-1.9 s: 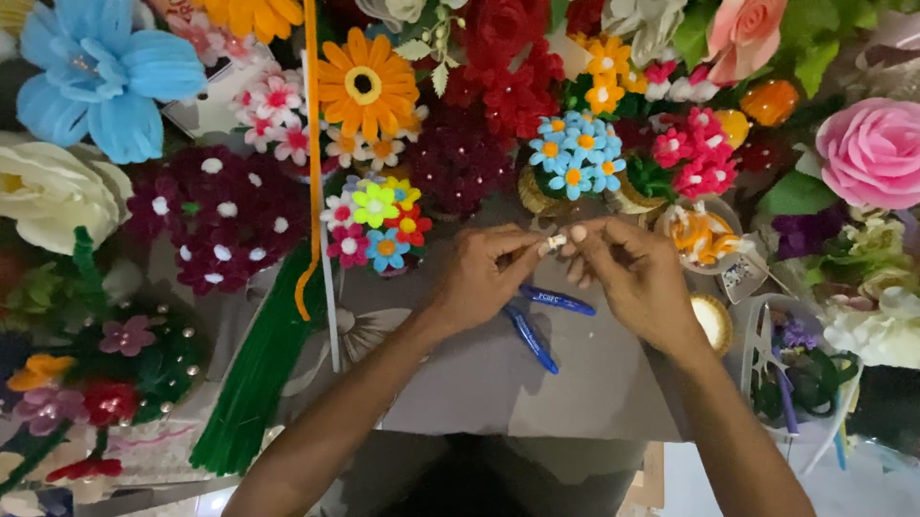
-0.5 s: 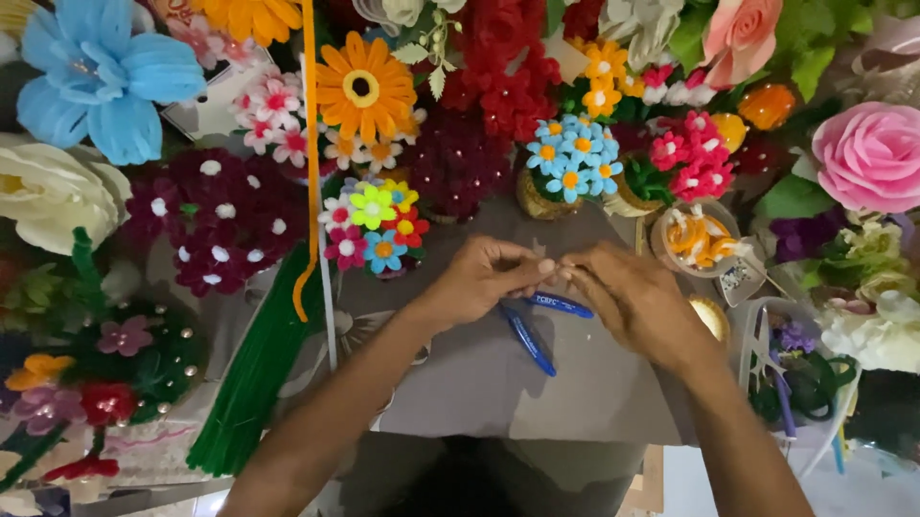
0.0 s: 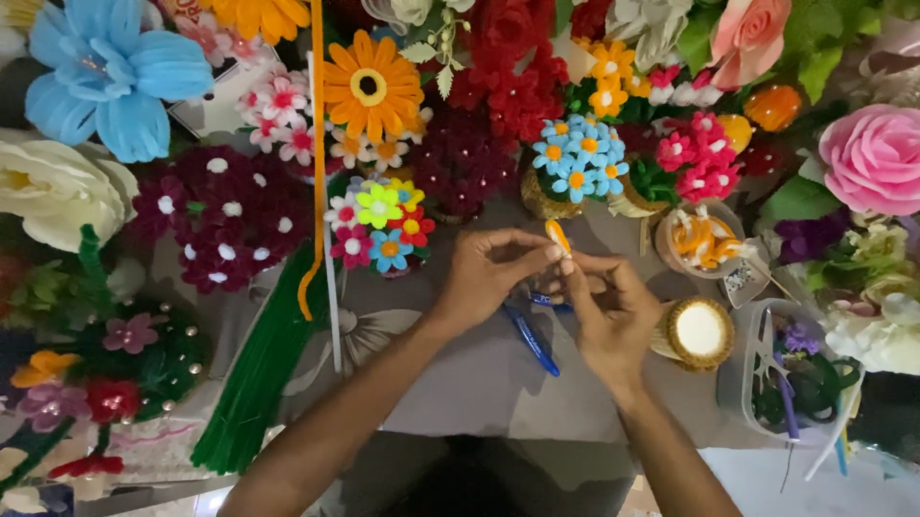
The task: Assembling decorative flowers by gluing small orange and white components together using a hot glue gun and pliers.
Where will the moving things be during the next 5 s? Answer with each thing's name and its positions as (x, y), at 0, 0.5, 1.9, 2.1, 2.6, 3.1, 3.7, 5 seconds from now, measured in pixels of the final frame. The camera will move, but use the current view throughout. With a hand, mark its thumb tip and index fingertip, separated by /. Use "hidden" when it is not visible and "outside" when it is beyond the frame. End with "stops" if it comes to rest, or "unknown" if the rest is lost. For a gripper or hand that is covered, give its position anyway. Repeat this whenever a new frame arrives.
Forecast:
orange and white pipe-cleaner petal: (556, 237) (564, 246) (565, 255) stops
right hand: (564, 265)/(566, 258) (582, 252)/(582, 235) (574, 252)/(572, 248) (578, 252)/(572, 251) (576, 253)/(566, 255) (567, 256)/(565, 256) (574, 252)/(561, 258) (566, 265)/(565, 256)

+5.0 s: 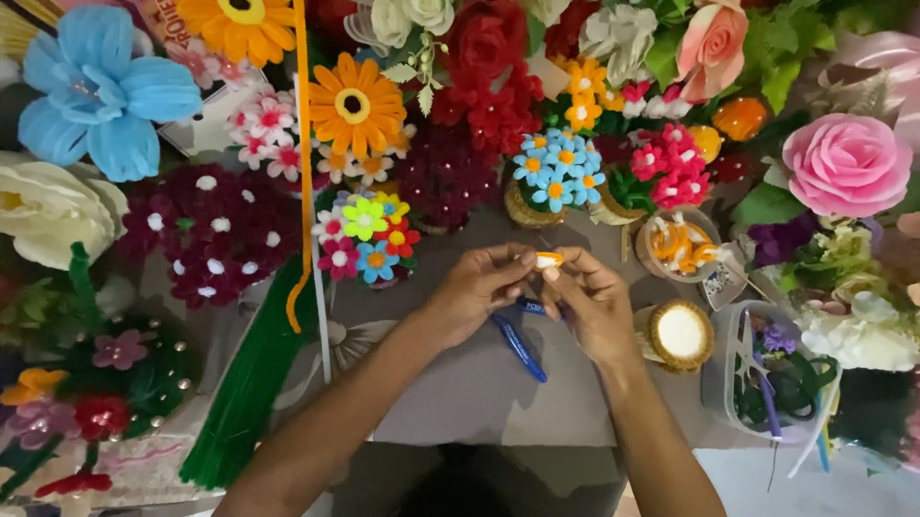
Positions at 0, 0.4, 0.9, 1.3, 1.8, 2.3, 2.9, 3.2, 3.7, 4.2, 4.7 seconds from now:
left hand: (533, 261)/(539, 259) (534, 259)/(542, 262) (538, 261)/(545, 268) (536, 260)/(537, 266) (541, 273)/(541, 275) (539, 265)/(537, 261) (535, 262)/(540, 260) (537, 263)/(544, 259) (534, 254)/(536, 263) (536, 259)/(539, 268) (540, 267)/(538, 280)
right hand: (548, 272)/(548, 263) (565, 258)/(554, 263) (568, 256)/(558, 263) (563, 255)/(555, 267) (558, 264)/(543, 267) (554, 268)/(549, 264) (553, 271)/(546, 263) (566, 261)/(555, 264) (566, 260)/(558, 263) (563, 264)/(554, 266) (560, 270)/(554, 269)

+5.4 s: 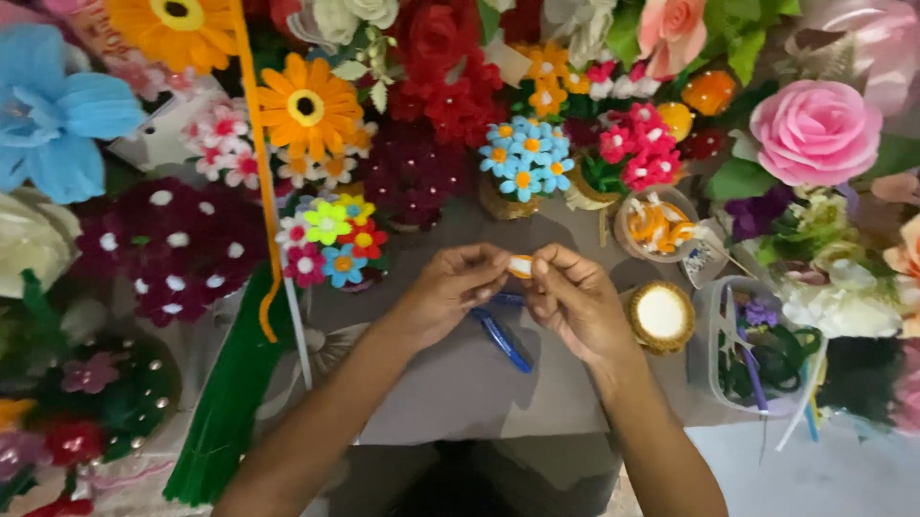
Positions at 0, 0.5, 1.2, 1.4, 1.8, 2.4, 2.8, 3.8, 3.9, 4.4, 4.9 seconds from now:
orange and white pipe-cleaner petal: (520, 266) (542, 284) (517, 255) (516, 254) (506, 260) hidden hidden hidden hidden hidden hidden
orange and white pipe-cleaner petal: hidden hidden (638, 208) (550, 252) (521, 268) (519, 274) (517, 263) hidden hidden hidden hidden
orange and white pipe-cleaner petal: hidden hidden hidden hidden hidden hidden hidden (673, 230) (668, 229) (599, 224) hidden
left hand: (505, 260)/(509, 269) (526, 290)/(528, 290) (501, 260)/(510, 258) (502, 265)/(508, 259) (507, 269)/(511, 225) (507, 272)/(522, 256) (499, 266)/(510, 246) (505, 268)/(493, 233) (505, 277)/(493, 237) (486, 261)/(483, 243) (487, 242)/(494, 226)
right hand: (536, 261)/(530, 268) (576, 275)/(568, 257) (646, 221)/(652, 200) (551, 265)/(555, 250) (523, 255)/(523, 247) (650, 224)/(661, 222) (651, 210)/(658, 206) (662, 231)/(695, 240) (661, 241)/(677, 245) (600, 274)/(600, 250) (648, 264)/(655, 255)

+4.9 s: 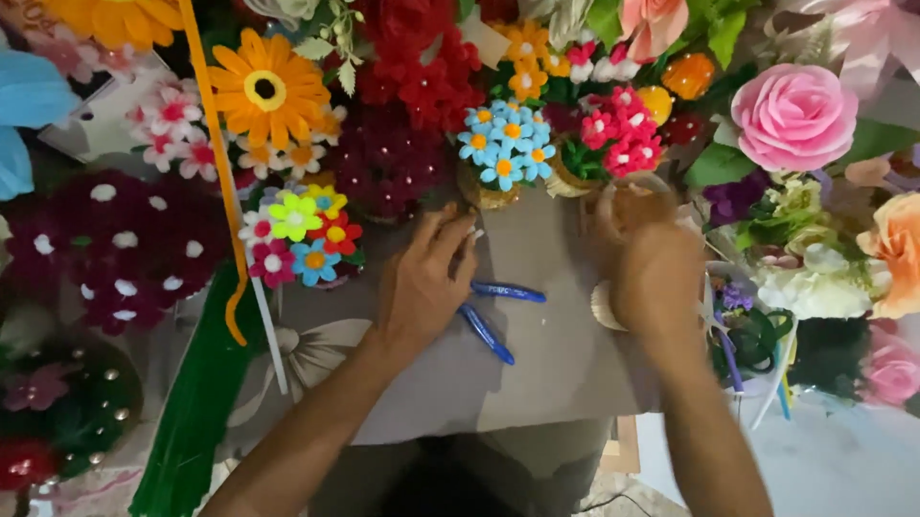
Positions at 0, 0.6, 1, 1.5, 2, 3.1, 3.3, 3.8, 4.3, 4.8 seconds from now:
orange and white pipe-cleaner petal: hidden (650, 193) (538, 254) (518, 277) (529, 272) stops
left hand: (468, 237)/(474, 220) (489, 253)/(491, 244) (509, 267)/(508, 248) (500, 272)/(511, 263) (498, 263)/(504, 265) (509, 251)/(509, 233) stops
right hand: (628, 254)/(635, 245) (649, 212)/(655, 208) (557, 286)/(550, 268) (592, 272)/(593, 276) (565, 257)/(571, 248) (564, 246)/(558, 226) (630, 210)/(630, 194) (591, 225)/(599, 211) (600, 221)/(604, 206) (634, 200)/(640, 184)

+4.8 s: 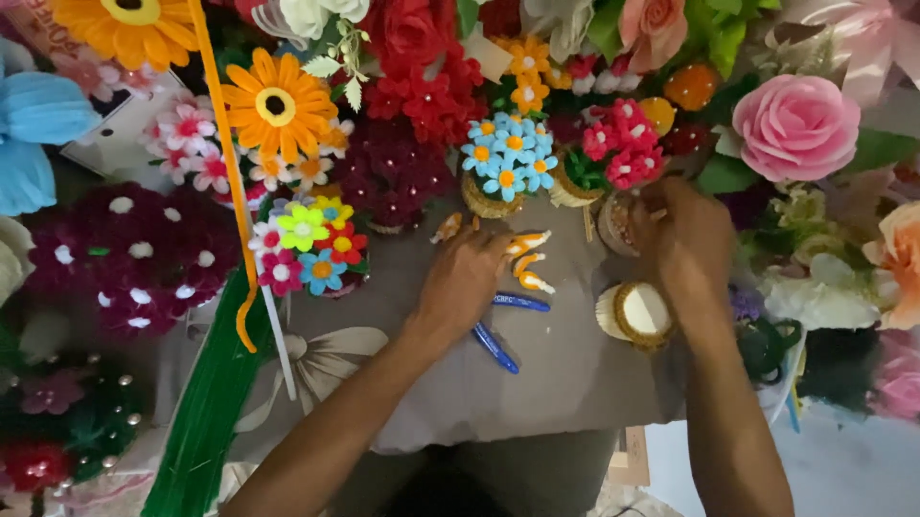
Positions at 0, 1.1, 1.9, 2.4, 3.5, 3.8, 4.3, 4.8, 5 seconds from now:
orange and white pipe-cleaner petal: hidden hidden (559, 246) (577, 251) (587, 250) stops
white hot glue gun: hidden hidden hidden hidden hidden hidden hidden (757, 491) (719, 358)
left hand: (508, 257)/(514, 241) (495, 255)/(504, 247) (555, 266)/(554, 240) (548, 262)/(545, 238) (549, 262)/(545, 239) (545, 260)/(542, 237) (551, 261)/(549, 237) (551, 257)/(546, 234) (576, 304)/(561, 326)
right hand: (638, 208)/(644, 192) (657, 227)/(639, 220) (557, 285)/(550, 261) (578, 269)/(573, 235) (662, 488)/(678, 491) (620, 444)/(629, 442) unknown

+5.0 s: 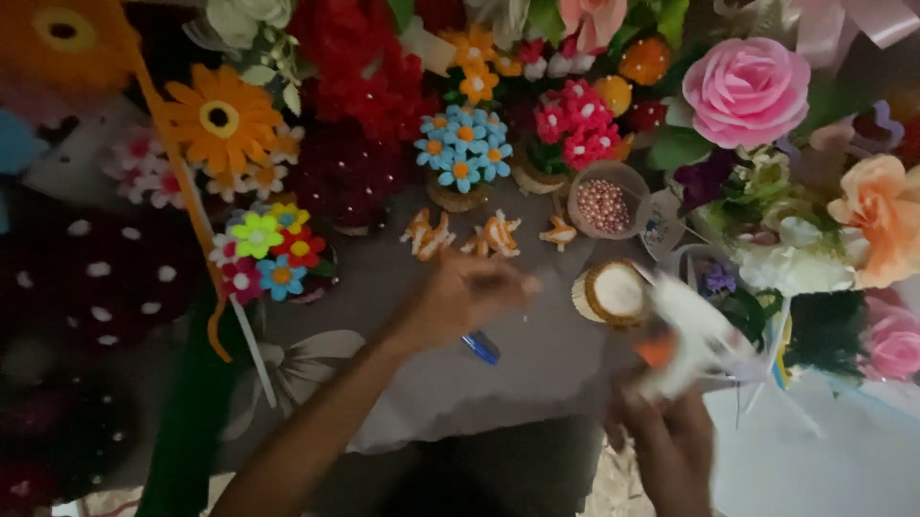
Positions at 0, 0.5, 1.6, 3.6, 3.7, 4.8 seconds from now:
white hot glue gun: (687, 333) (549, 277) (596, 331) (547, 349) (534, 359) (534, 359)
long orange pipe cleaner: (187, 191) (187, 191) (187, 191) (169, 112) (118, 122) outside
long white pipe cleaner: (234, 292) (234, 292) (234, 292) (213, 249) (186, 247) outside
bundle of green pipe cleaners: (184, 406) (184, 406) (184, 406) (184, 406) (184, 406) (159, 439)
left hand: (535, 289)/(525, 312) (541, 303)/(551, 296) (538, 347)/(540, 333) (198, 205)/(196, 227) (161, 210)/(174, 235) (220, 372)/(178, 357)
right hand: (626, 391)/(632, 388) (543, 351)/(530, 311) (584, 378)/(583, 369) (543, 361)/(559, 388) (511, 382)/(526, 384) outside

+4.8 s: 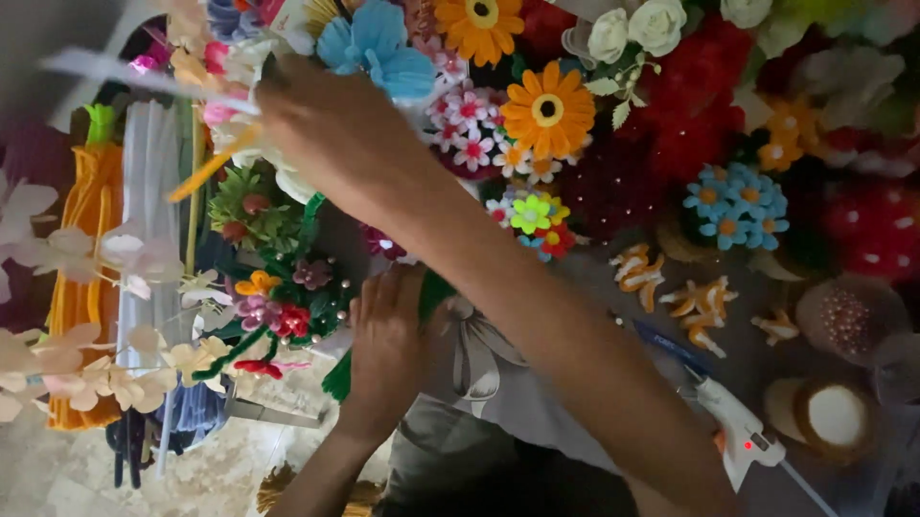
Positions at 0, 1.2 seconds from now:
long white pipe cleaner: (201, 93) (289, 154)
bundle of green pipe cleaners: (388, 330) (378, 365)
small pot of multicolored flowers: (532, 227) (498, 267)
left hand: (453, 301)/(423, 275) (417, 353)/(399, 338)
right hand: (292, 112)/(279, 84) (456, 212)/(466, 161)

